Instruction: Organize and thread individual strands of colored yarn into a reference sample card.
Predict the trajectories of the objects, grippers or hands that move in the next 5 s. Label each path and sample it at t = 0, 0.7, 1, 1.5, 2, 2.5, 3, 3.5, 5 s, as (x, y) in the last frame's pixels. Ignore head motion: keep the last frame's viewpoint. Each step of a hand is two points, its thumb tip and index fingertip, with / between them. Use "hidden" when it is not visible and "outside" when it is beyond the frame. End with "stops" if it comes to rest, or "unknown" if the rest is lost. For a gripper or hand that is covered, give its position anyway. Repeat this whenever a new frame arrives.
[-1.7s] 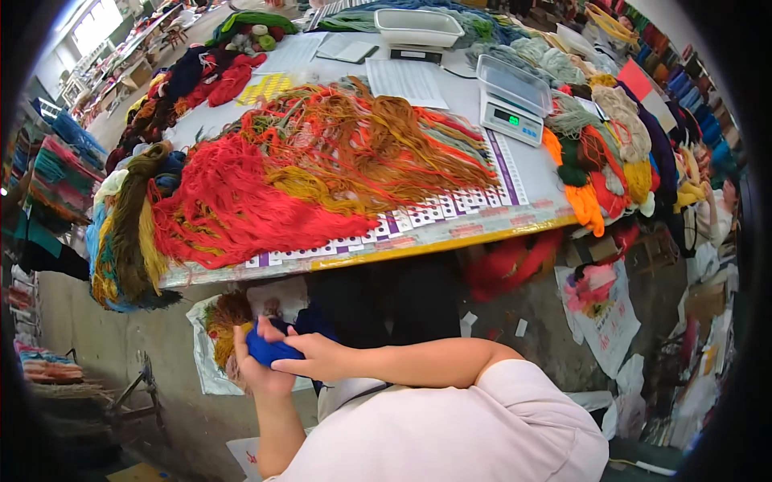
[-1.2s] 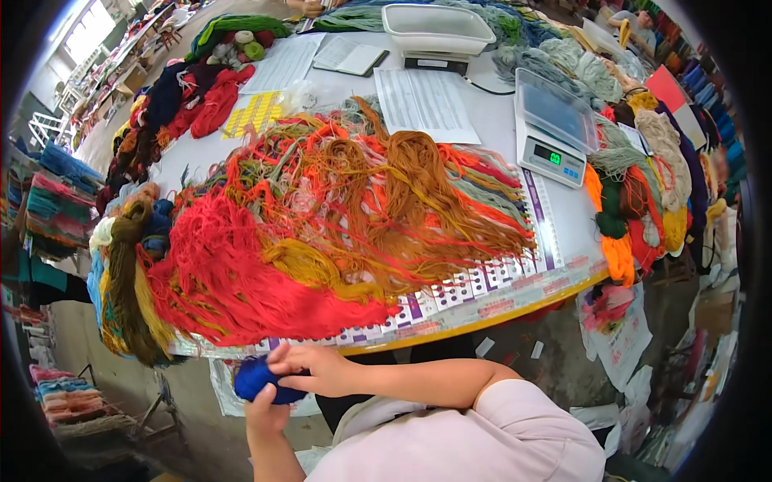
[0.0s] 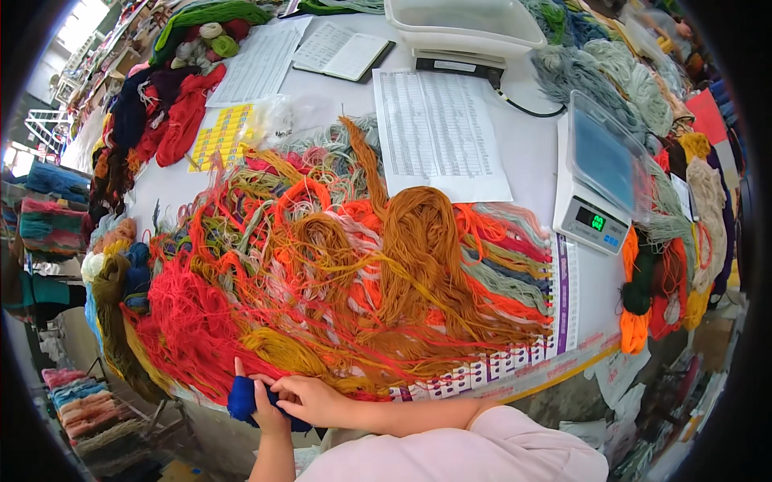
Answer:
blue yarn skein: (247, 399) (252, 400) (236, 451) (240, 479) outside outside outside outside (217, 444)
left hand: (257, 382)/(238, 361) (261, 392)/(230, 363) (262, 454)/(211, 418) outside/(231, 447) outside/(237, 458) outside/(235, 455) outside/(239, 455) outside/(230, 457) (172, 435)/(173, 432)
right hand: (281, 405)/(276, 390) (282, 397)/(283, 393) (276, 451)/(276, 445) outside outside outside outside outside (709, 293)/(704, 275)

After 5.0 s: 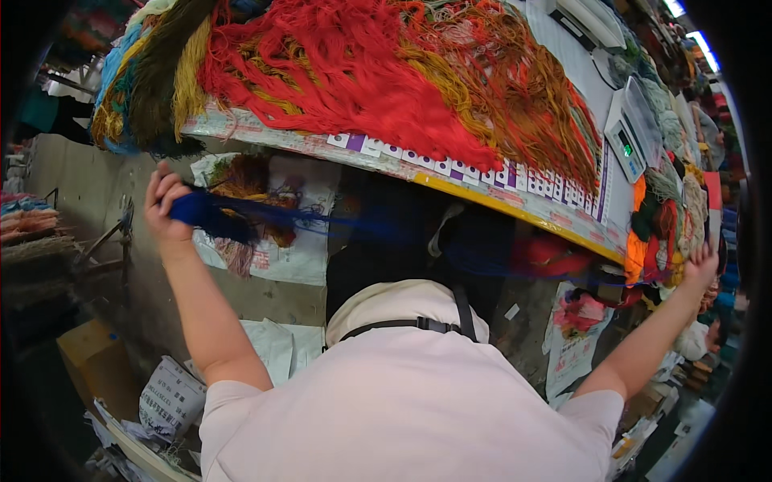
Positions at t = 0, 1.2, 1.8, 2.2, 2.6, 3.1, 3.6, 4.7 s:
blue yarn skein: (207, 214) (303, 143) (269, 159) (262, 156) (288, 130) (154, 135) (217, 187) (275, 180)
blue yarn strands: (446, 241) (452, 133) (355, 138) (355, 143) (349, 129) (239, 122) (228, 119) (228, 119)
left hand: (153, 180)/(160, 170) (342, 143)/(340, 149) (247, 128)/(251, 128) (255, 136)/(253, 128) (328, 132)/(317, 132) (140, 91)/(138, 90) (143, 155)/(192, 108) (329, 190)/(335, 131)
right hand: (700, 243)/(698, 228) (354, 145)/(353, 140) (366, 149)/(369, 141) (373, 150)/(375, 146) (354, 138)/(360, 128) (361, 139)/(360, 128) (363, 131)/(356, 109) (360, 204)/(344, 205)

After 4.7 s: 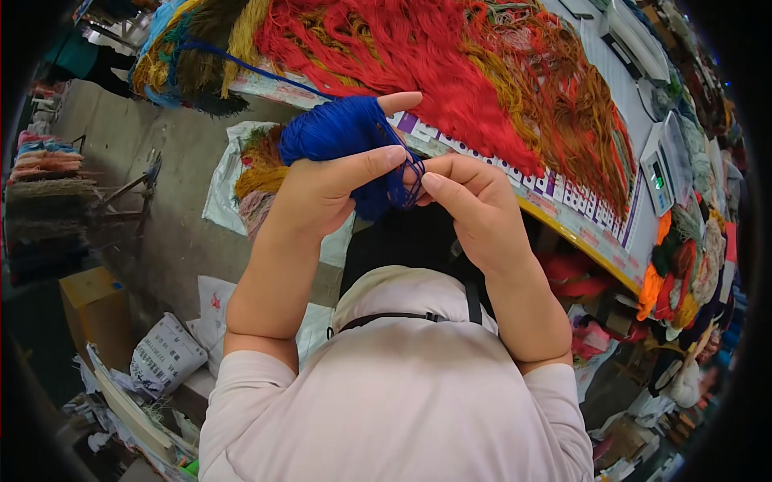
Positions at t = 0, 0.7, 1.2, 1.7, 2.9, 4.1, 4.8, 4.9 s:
blue yarn skein: (341, 135) (303, 151) (207, 173) (377, 115) (358, 120) (347, 107) (375, 117) (377, 119)
blue yarn strands: hidden (472, 171) (678, 308) (524, 153) (446, 135) (304, 44) stops
left hand: (402, 154)/(410, 99) (273, 189)/(326, 157) (182, 130)/(196, 109) (425, 128)/(416, 141) (355, 87)/(364, 87) (369, 88)/(404, 85) (435, 146)/(432, 81) (440, 147)/(436, 81)
right hand: (428, 176)/(409, 175) (572, 194)/(561, 195) (717, 299)/(718, 286) (438, 130)/(439, 130) (441, 145)/(444, 139) (388, 143)/(398, 119) (444, 167)/(428, 170) (451, 167)/(437, 167)

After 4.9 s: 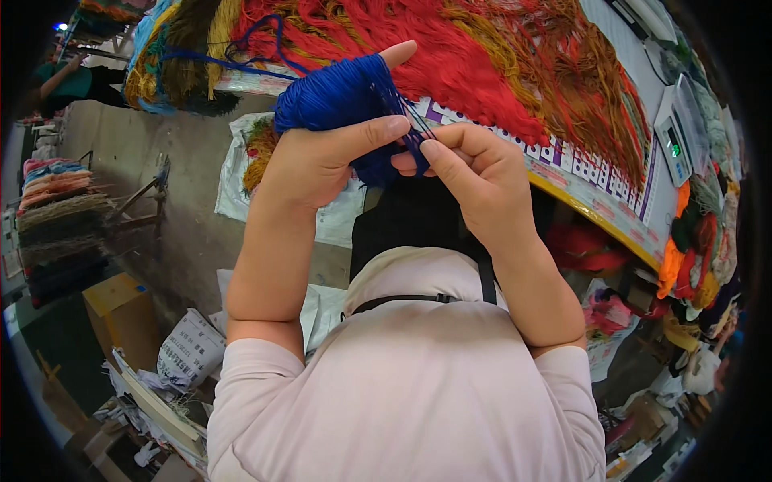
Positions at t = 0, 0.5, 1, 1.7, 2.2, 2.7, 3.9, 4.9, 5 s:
blue yarn skein: (340, 101) (352, 104) (354, 109) (335, 127) (250, 154) (343, 104) (357, 108) (260, 71) (300, 69)
blue yarn strands: hidden hidden hidden (457, 146) (709, 358) (483, 103) (444, 120) (343, 72) (355, 70)
left hand: (409, 122)/(402, 51) (419, 135)/(424, 61) (423, 154)/(430, 69) (333, 176)/(390, 148) (168, 127)/(169, 118) (433, 107)/(429, 120) (366, 75)/(374, 79) (240, 10)/(239, 7) (296, 20)/(305, 13)
right hand: (429, 142)/(415, 143) (444, 153)/(430, 156) (444, 157)/(438, 151) (524, 176)/(510, 177) unknown

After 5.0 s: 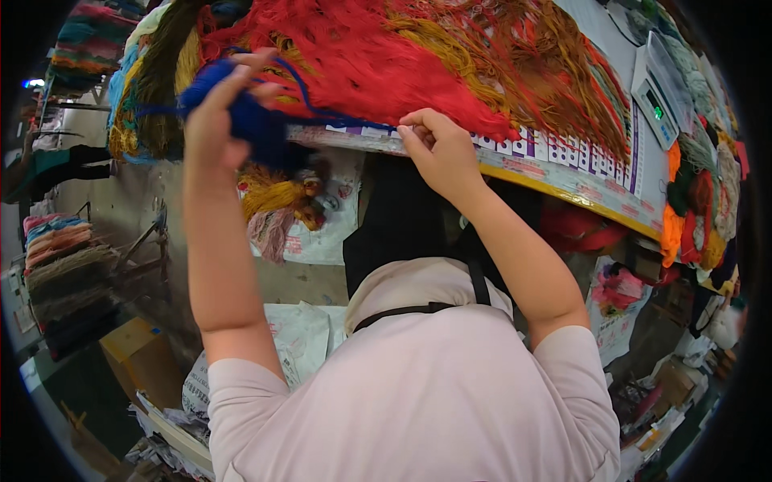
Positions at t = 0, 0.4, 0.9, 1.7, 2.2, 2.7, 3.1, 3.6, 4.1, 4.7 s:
blue yarn skein: (251, 118) (310, 155) (314, 157) (311, 154) (260, 187) (278, 160) (360, 127) (362, 129) (335, 144) (260, 134)
blue yarn strands: (308, 102) (291, 78) (291, 78) (291, 78) (291, 78) (291, 78) (291, 78) (291, 78) (291, 78) hidden
blue yarn strands: hidden hidden hidden hidden (529, 208) (601, 133) (518, 122) (499, 120) (421, 132) (345, 112)
left hand: (236, 73)/(243, 63) (327, 133)/(367, 109) (385, 177)/(376, 98) (383, 175)/(370, 89) (185, 174)/(191, 182) (363, 129)/(373, 125) (408, 128)/(403, 152) (415, 132)/(409, 151) (319, 109)/(326, 106) (246, 81)/(238, 85)
right hand: (397, 138)/(404, 129) (376, 174)/(368, 172) (412, 191)/(387, 194) (419, 179)/(404, 175) (676, 184)/(670, 171) (619, 137)/(608, 128) (425, 126)/(426, 123) (428, 138)/(427, 131) (430, 143)/(431, 136) (430, 134)/(433, 127)

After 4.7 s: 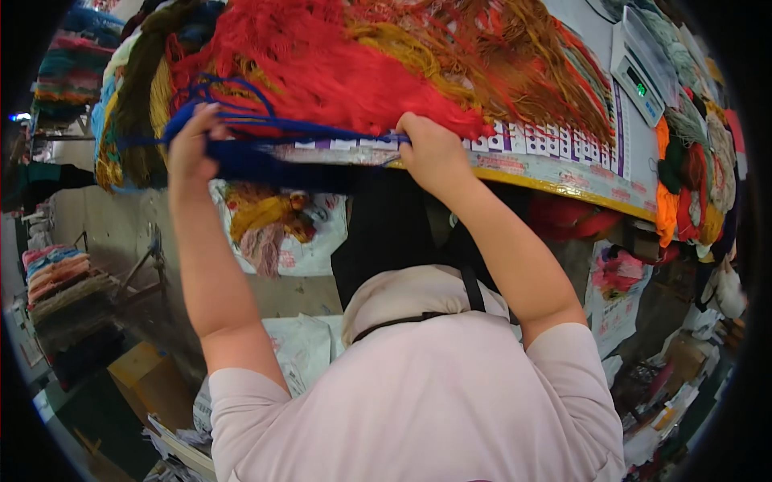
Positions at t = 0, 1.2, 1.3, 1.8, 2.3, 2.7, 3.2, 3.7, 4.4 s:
blue yarn skein: (235, 157) (300, 190) (303, 189) (307, 183) (246, 196) (281, 161) (346, 144) (348, 143) (326, 152)
blue yarn strands: (314, 128) (223, 154) (223, 154) (223, 154) hidden hidden hidden hidden hidden
blue yarn strands: hidden hidden hidden hidden (524, 195) (592, 118) (512, 133) (504, 132) (402, 142)
left hand: (217, 106)/(210, 110) (365, 208)/(375, 148) (369, 206)/(376, 145) (369, 204)/(382, 143) (170, 169)/(176, 150) (349, 134)/(357, 127) (396, 142)/(394, 167) (404, 143)/(397, 163) (318, 126)/(328, 124)
right hand: (403, 140)/(405, 132) (402, 219)/(376, 218) (406, 219)/(378, 218) (405, 218)/(381, 229) (727, 249)/(728, 237) (602, 127)/(589, 114) (419, 135)/(418, 132) (419, 145)/(418, 140) (420, 146)/(419, 139)

